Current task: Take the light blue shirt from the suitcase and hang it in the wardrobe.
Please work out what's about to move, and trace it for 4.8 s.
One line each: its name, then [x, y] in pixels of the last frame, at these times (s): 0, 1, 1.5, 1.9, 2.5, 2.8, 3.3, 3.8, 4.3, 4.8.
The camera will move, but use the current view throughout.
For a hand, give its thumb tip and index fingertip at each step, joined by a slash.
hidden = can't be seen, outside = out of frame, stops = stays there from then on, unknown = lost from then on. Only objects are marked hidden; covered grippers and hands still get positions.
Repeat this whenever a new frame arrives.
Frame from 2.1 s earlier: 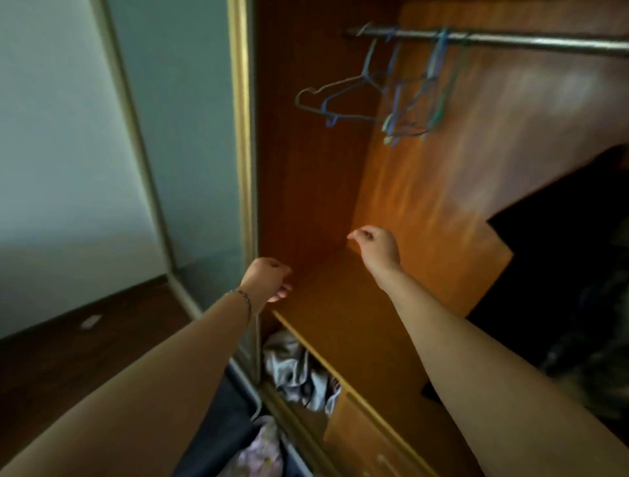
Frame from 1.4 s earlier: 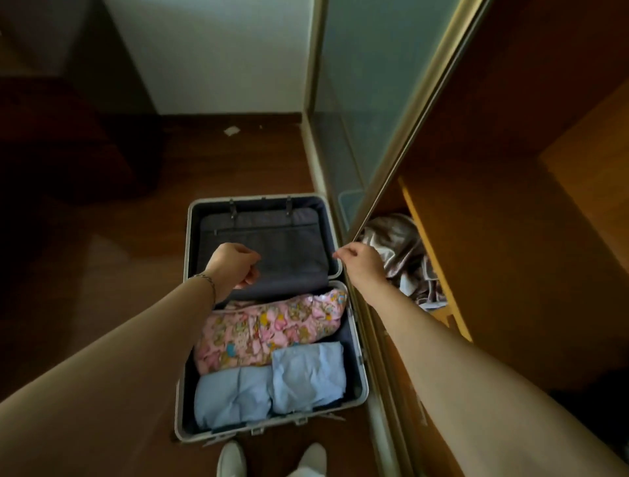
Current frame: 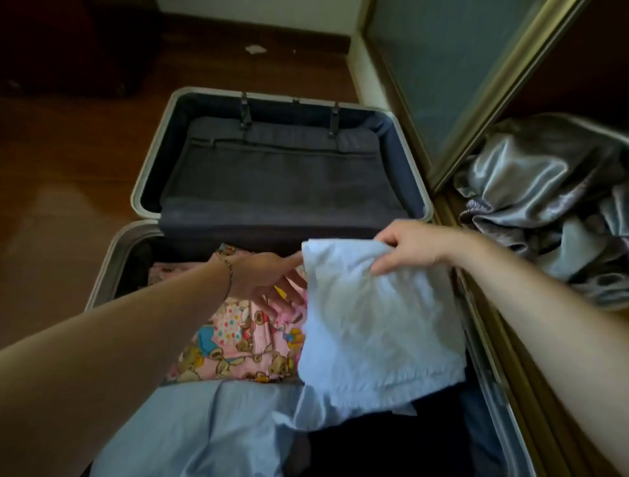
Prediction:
light blue collared shirt: [378, 325] [273, 255] [277, 252] [282, 284] [261, 303] [253, 305] [302, 224] hidden [225, 179] [207, 181]
left hand: [304, 255]/[305, 294] [265, 226]/[279, 200] [250, 194]/[270, 151] [244, 234]/[226, 199] [249, 231]/[262, 223] [245, 219]/[260, 204] [234, 139]/[234, 154] outside outside/[148, 53] [138, 6]/[149, 62]
right hand: [368, 273]/[374, 268] [326, 302]/[297, 304] [324, 202]/[348, 167] [323, 254]/[351, 238] [301, 243]/[291, 205] [290, 226]/[294, 219] [399, 116]/[407, 120] outside [330, 213]/[298, 191] [272, 198]/[275, 198]

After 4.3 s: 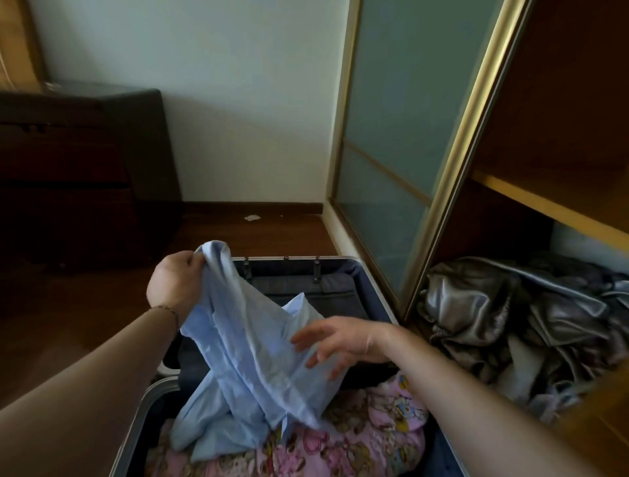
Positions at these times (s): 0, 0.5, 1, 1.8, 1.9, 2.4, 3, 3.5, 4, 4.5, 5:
light blue collared shirt: [255, 359] [248, 362] [284, 371] [290, 324] [292, 302] outside hidden hidden hidden hidden hidden
left hand: [200, 249]/[202, 273] [200, 252]/[200, 277] [209, 291]/[213, 307] [221, 256]/[226, 269] [219, 239]/[225, 249] outside unknown
right hand: [318, 364]/[295, 349] [276, 354]/[278, 352] [364, 300]/[355, 302] [357, 267]/[350, 273] [365, 250]/[363, 254] outside unknown

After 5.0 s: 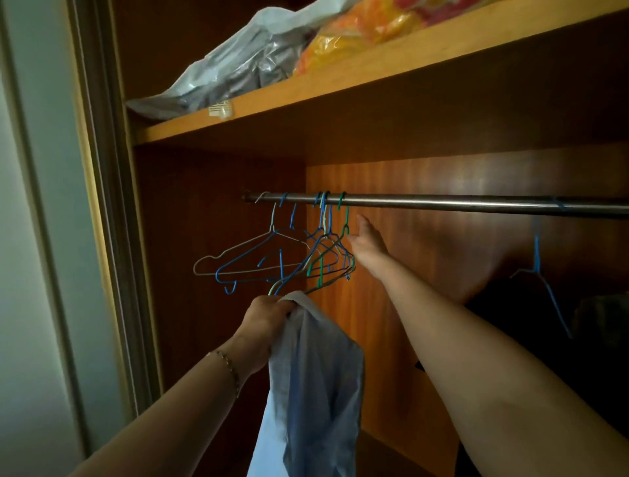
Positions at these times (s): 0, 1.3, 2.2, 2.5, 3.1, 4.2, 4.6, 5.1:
light blue collared shirt: [310, 393] [320, 394] outside outside outside outside outside outside
green hanger: [336, 256] [338, 275] [192, 388] [56, 476] outside outside outside outside
left hand: [294, 300]/[301, 310] [306, 289]/[314, 294] [41, 389]/[31, 412] outside outside outside outside outside
right hand: [351, 233]/[359, 213] [363, 252]/[360, 258] [213, 336]/[216, 361] [95, 402]/[99, 433] outside outside outside outside

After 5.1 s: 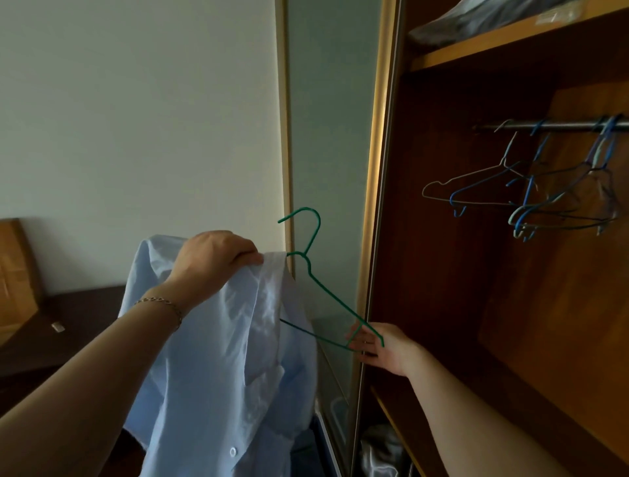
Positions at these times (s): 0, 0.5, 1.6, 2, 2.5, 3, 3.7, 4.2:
light blue collared shirt: [226, 364] [217, 361] [252, 390] [250, 376] [259, 392] [275, 376] [370, 402] [535, 431]
green hanger: [293, 287] [277, 263] [253, 300] [244, 312] [268, 306] [292, 293] [418, 306] [603, 297]
left hand: [260, 251]/[254, 257] [232, 241]/[229, 250] [210, 284]/[205, 296] [201, 293]/[194, 304] [226, 300]/[226, 314] [214, 285]/[212, 303] [330, 294]/[333, 303] [530, 323]/[541, 340]
right hand: [361, 326]/[351, 332] [313, 335]/[315, 328] [340, 310]/[346, 317] [345, 306]/[354, 307] [306, 299]/[318, 284] [320, 279]/[311, 263] [447, 298]/[427, 276] outside

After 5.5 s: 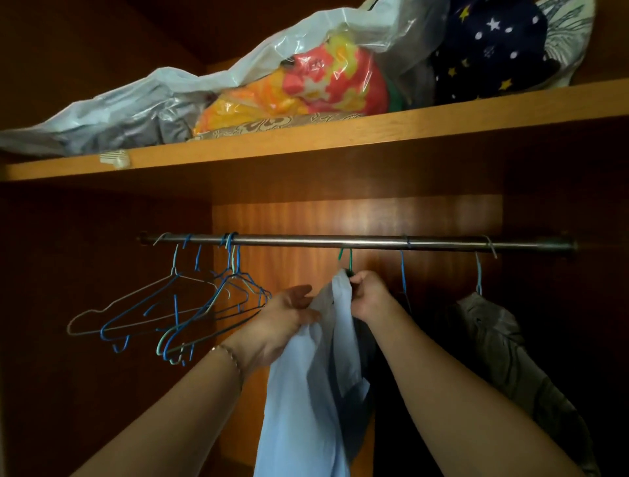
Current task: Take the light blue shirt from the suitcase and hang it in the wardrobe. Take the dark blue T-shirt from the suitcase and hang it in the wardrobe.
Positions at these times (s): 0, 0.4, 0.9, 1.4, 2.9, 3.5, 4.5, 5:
light blue collared shirt: [314, 388] [318, 383] [304, 378] [309, 406] outside hidden hidden hidden
green hanger: [348, 280] [345, 269] [332, 261] [319, 282] hidden hidden hidden hidden
left hand: [318, 322]/[310, 292] [311, 304]/[302, 281] [300, 289]/[303, 269] [302, 321]/[302, 314] unknown
right hand: [349, 284]/[340, 282] [342, 273]/[334, 266] [336, 267]/[329, 257] [307, 280]/[307, 280] outside outside outside unknown

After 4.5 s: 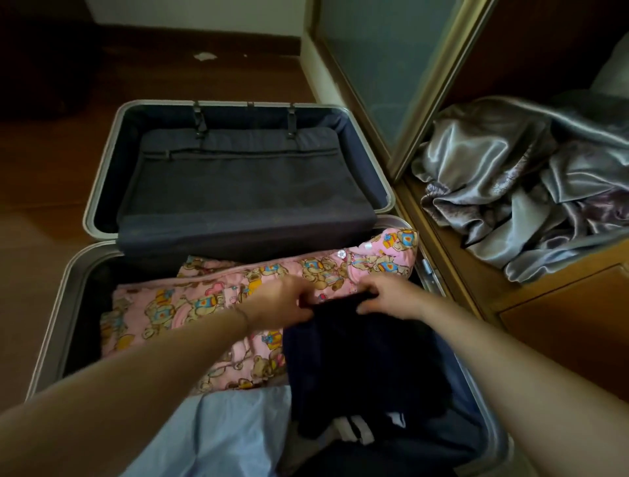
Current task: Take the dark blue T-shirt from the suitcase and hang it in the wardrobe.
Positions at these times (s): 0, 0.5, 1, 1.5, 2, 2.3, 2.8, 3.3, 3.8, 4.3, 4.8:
dark blue T-shirt with white trim: [359, 364] [281, 295] [306, 301] [294, 286] [286, 288] [290, 290] [284, 271] [304, 191] [317, 69] [279, 246] [294, 277]
left hand: [309, 311]/[311, 305] [228, 180]/[235, 175] [300, 285]/[296, 233] [274, 298]/[293, 271] [296, 285]/[316, 249] [318, 279]/[339, 252] [300, 234]/[305, 227] [231, 109]/[238, 98] outside [200, 185]/[191, 186] [224, 242]/[220, 246]
right hand: [356, 311]/[354, 298] [301, 267]/[303, 256] [310, 244]/[315, 256] [332, 259]/[331, 257] [336, 294]/[322, 292] [328, 254]/[337, 246] [316, 271]/[313, 236] [395, 156]/[392, 153] outside [378, 184]/[373, 183] [357, 232]/[355, 227]

